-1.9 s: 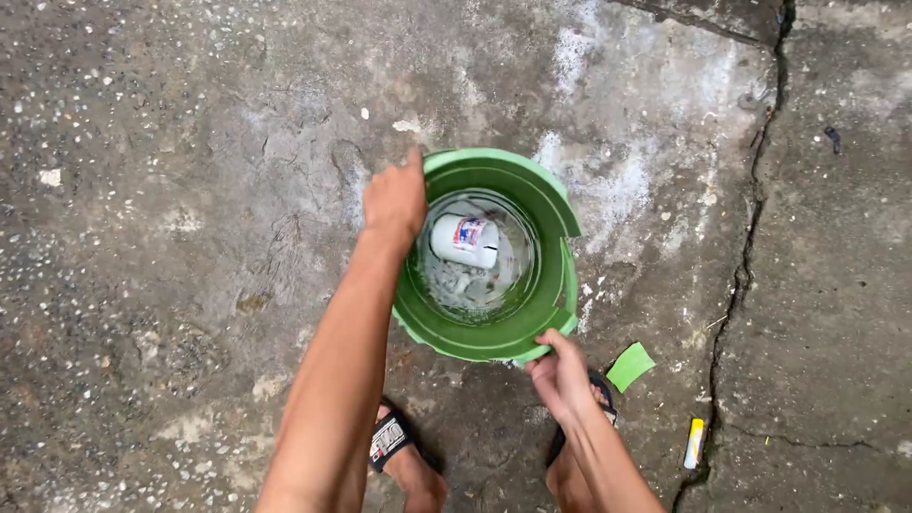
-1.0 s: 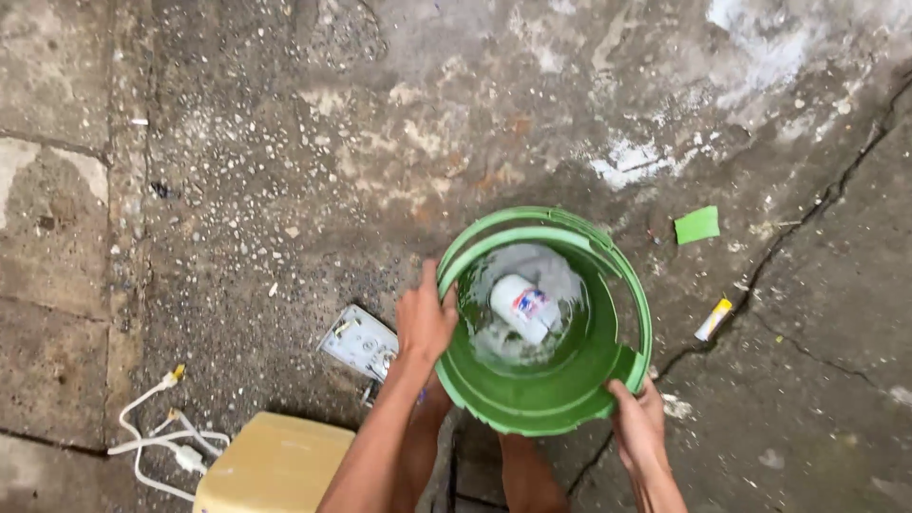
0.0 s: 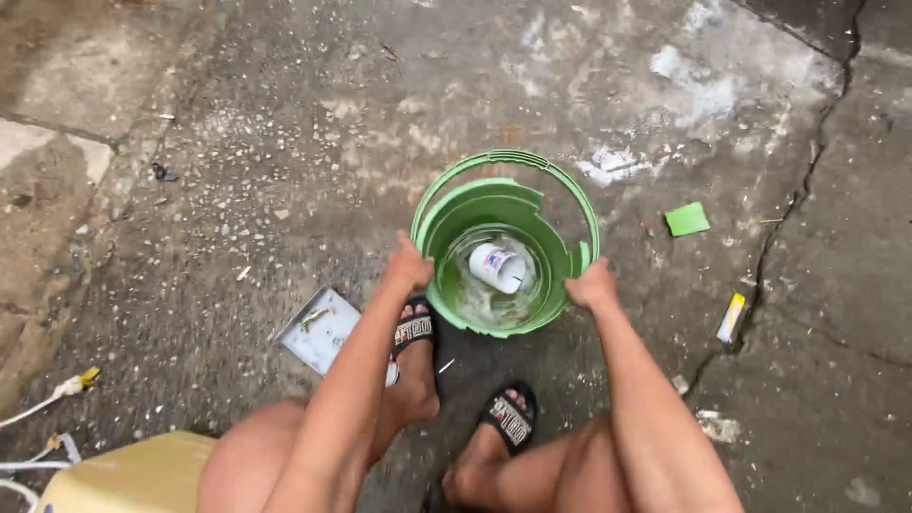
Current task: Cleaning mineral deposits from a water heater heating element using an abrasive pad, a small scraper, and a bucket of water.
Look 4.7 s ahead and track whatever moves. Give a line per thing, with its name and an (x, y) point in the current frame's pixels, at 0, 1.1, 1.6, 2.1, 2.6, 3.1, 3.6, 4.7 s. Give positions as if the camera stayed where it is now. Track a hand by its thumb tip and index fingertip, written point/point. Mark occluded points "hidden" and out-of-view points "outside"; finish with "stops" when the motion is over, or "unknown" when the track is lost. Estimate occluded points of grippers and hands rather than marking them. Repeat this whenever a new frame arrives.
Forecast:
green plastic bucket: (502, 256) (527, 236) (526, 230) (531, 235) (535, 229) (505, 234) stops
white plastic cup with label: (497, 268) (489, 223) stops
blue and red screwdriver: hidden (404, 376) (308, 366) (304, 377) stops
small silver wrench: hidden hidden hidden hidden hidden (327, 267) (493, 178) hidden
left hand: (429, 259)/(398, 235) (419, 409)/(408, 401) (325, 379)/(314, 379) (363, 342)/(353, 334) (307, 340)/(310, 332) (264, 272)/(272, 264) (434, 170)/(431, 141) (446, 144)/(444, 123)
right hand: (569, 280)/(602, 263) (588, 274)/(597, 258) (578, 275)/(590, 249) (594, 269)/(582, 263) (587, 269)/(592, 258) (565, 247)/(559, 221) (502, 207)/(489, 215) (518, 272)/(522, 273)

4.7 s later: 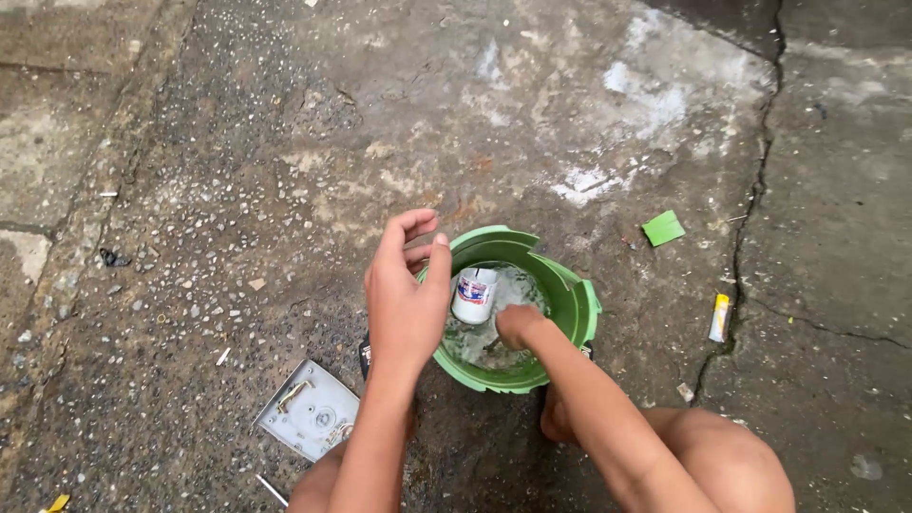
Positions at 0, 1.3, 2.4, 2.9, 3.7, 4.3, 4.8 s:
small silver wrench: hidden (313, 442) (310, 474) (291, 454) stops
black rubber gasket ring: (374, 471) (374, 471) (374, 471) (374, 471) (387, 478) (492, 508) (438, 510)
left hand: (443, 242)/(436, 217) (298, 446)/(318, 464) (343, 481)/(336, 478) (347, 506)/(335, 485) outside outside outside
right hand: (508, 337)/(512, 338) (541, 343)/(549, 255) (609, 383)/(598, 324) (602, 396)/(592, 349) (564, 395)/(566, 385) outside/(494, 512) outside/(431, 511)

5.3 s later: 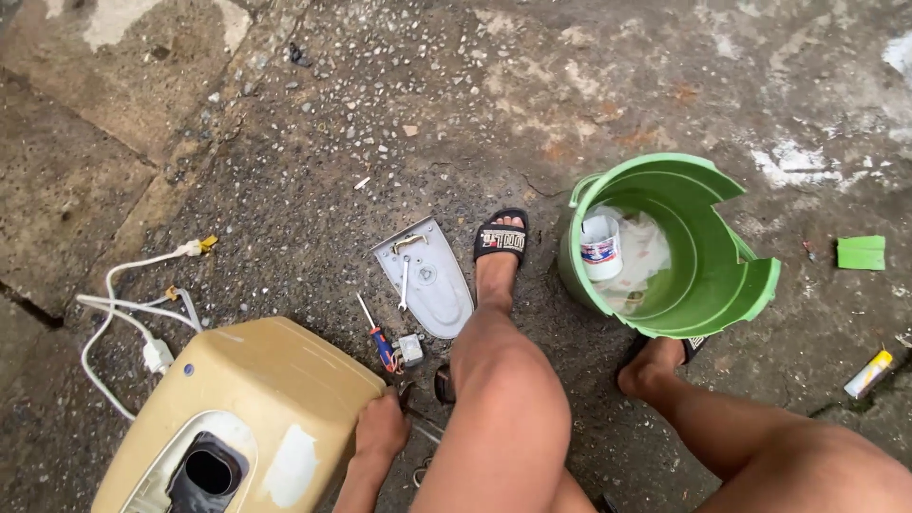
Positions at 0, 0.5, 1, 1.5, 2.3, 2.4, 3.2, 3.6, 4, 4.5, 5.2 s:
green plastic bucket: (670, 247) (670, 247) (670, 247) (670, 247) (670, 247) (670, 247) (654, 258) (644, 276) (642, 286) (630, 270) (673, 274)
looped metal heating element: (423, 429) (444, 431) (416, 420) hidden (674, 251) (680, 289) stops
black rubber gasket ring: (445, 383) (446, 355) (553, 396) outside (881, 264) (879, 265) (894, 280) (886, 295) (860, 298) (786, 306) (620, 257)
left hand: (395, 415)/(392, 407) (410, 422)/(407, 407) (382, 357)/(379, 340) (650, 146)/(648, 89) (585, 285)/(579, 238) (571, 305)/(569, 255) (665, 346)/(665, 322) (598, 348)/(603, 348) (537, 284)/(529, 286) (554, 231)/(556, 233) (684, 219)/(693, 189)
right hand: (671, 329)/(662, 345) (658, 329)/(648, 338) (571, 405)/(569, 397) (898, 386)/outside (889, 278)/outside (880, 280)/outside (879, 314)/outside (866, 333)/(877, 302) (833, 341)/(847, 313) (805, 328)/(803, 290) (621, 272)/(626, 266)

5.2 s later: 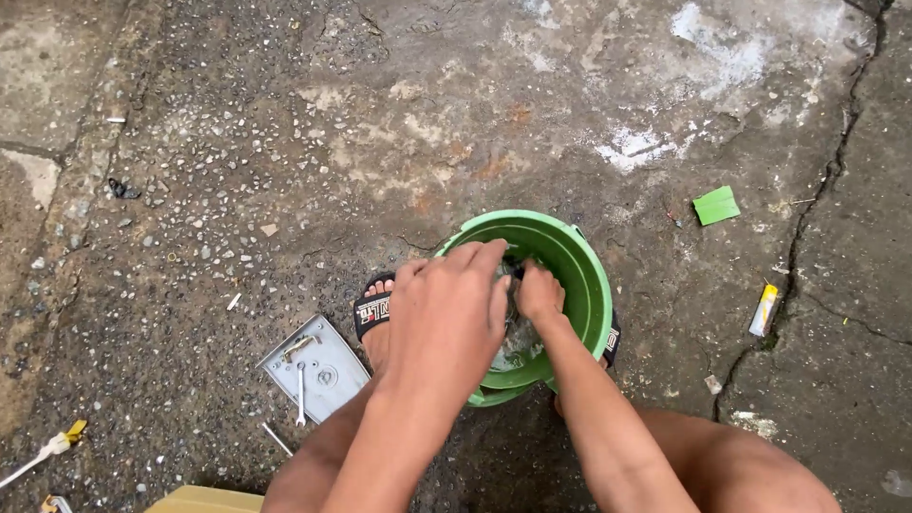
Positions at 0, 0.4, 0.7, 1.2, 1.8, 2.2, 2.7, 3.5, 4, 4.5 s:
white plastic cup with label: (493, 319) (493, 319) (493, 319) (493, 319) (477, 316) (481, 302) (521, 290) (678, 340) (677, 331) (550, 244)
black rubber gasket ring: (516, 268) (521, 265) (528, 261) (503, 229) (497, 212) (494, 215) (492, 226) (482, 243) (488, 231) (407, 204)
left hand: (497, 280)/(500, 244) (510, 260)/(507, 225) (508, 265)/(509, 222) (464, 234)/(475, 220) (456, 208)/(469, 191) (454, 212)/(469, 192) (456, 224)/(467, 200) (454, 239)/(467, 229) (458, 226)/(474, 214) (375, 217)/(386, 189)
right hand: (520, 284)/(524, 275) (526, 296)/(529, 290) (526, 273)/(521, 245) (492, 294)/(496, 255) (481, 347)/(486, 292) (467, 324)/(505, 296) (543, 295)/(540, 271) (674, 350)/(718, 337) (683, 334)/(700, 334) (579, 250)/(578, 207)

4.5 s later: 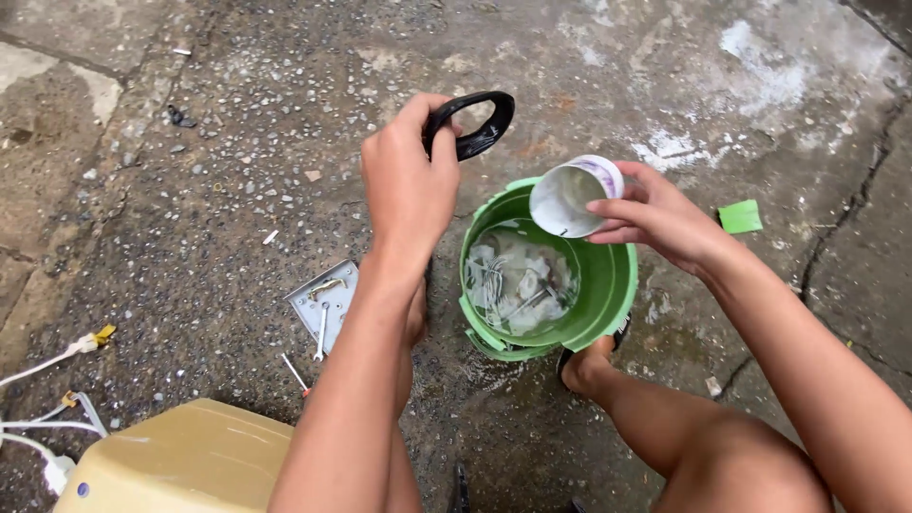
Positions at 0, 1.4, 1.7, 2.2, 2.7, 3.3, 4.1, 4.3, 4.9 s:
white plastic cup with label: (576, 197) (540, 258) (563, 262) stops
black rubber gasket ring: (469, 125) (492, 101) (563, 226) (670, 375) (627, 332) (552, 256) hidden hidden hidden
left hand: (439, 132)/(452, 110) (479, 128)/(481, 99) (536, 207)/(560, 197) (537, 244)/(536, 215) (524, 239)/(521, 207) (506, 238)/(502, 206) (515, 234)/(511, 203) (515, 230)/(513, 201) (520, 226)/(515, 197)
right hand: (598, 210)/(599, 176) (528, 271)/(592, 232) (588, 232)/(573, 214) (677, 379)/(668, 389) (688, 359)/(678, 359) (555, 279)/(557, 252) (502, 297)/(506, 291) (518, 310)/(519, 305) (506, 319)/(507, 302)

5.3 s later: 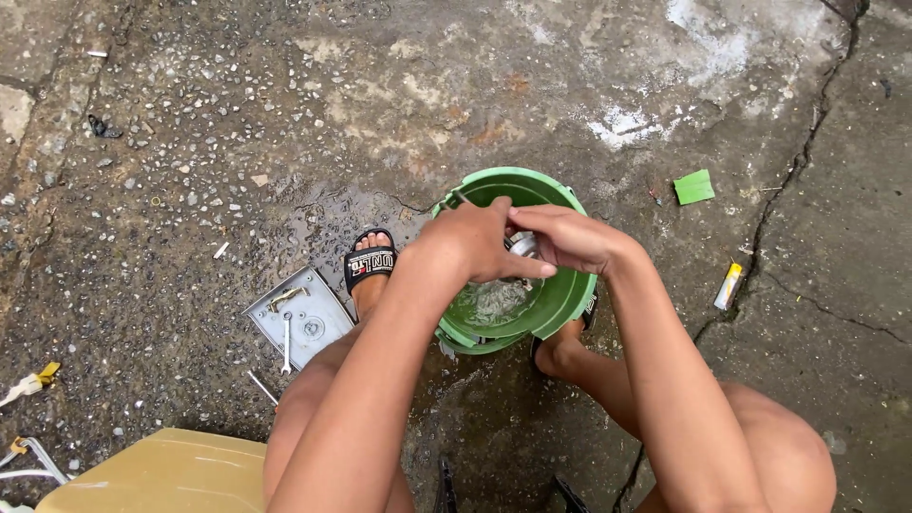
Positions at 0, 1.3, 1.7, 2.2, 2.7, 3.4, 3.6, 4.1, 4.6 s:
green plastic bucket: (512, 259) (512, 259) (512, 259) (512, 259) (535, 270) (570, 326) stops
looped metal heating element: (496, 231) (462, 210) (480, 217) (477, 216) (487, 223) (519, 211) (549, 219) (632, 179) (646, 164)
thin reddish-brown abrasive strip: hidden hidden hidden hidden hidden (535, 405) (610, 300) (657, 214) (757, 194)
left hand: (545, 268)/(501, 213) (510, 221)/(492, 211) (518, 218)/(502, 206) (521, 217)/(503, 207) (520, 223)/(502, 218) (528, 225)/(524, 212) (537, 188)/(544, 196) (550, 171)/(567, 150) (483, 132)/(530, 120)
right hand: (532, 215)/(512, 219) (492, 296)/(498, 296) (511, 272)/(523, 273) (592, 215)/(599, 219) (602, 273)/(614, 280) (530, 376)/(521, 369) (599, 306)/(587, 270) (675, 225)/(648, 196) (734, 169)/(712, 137)

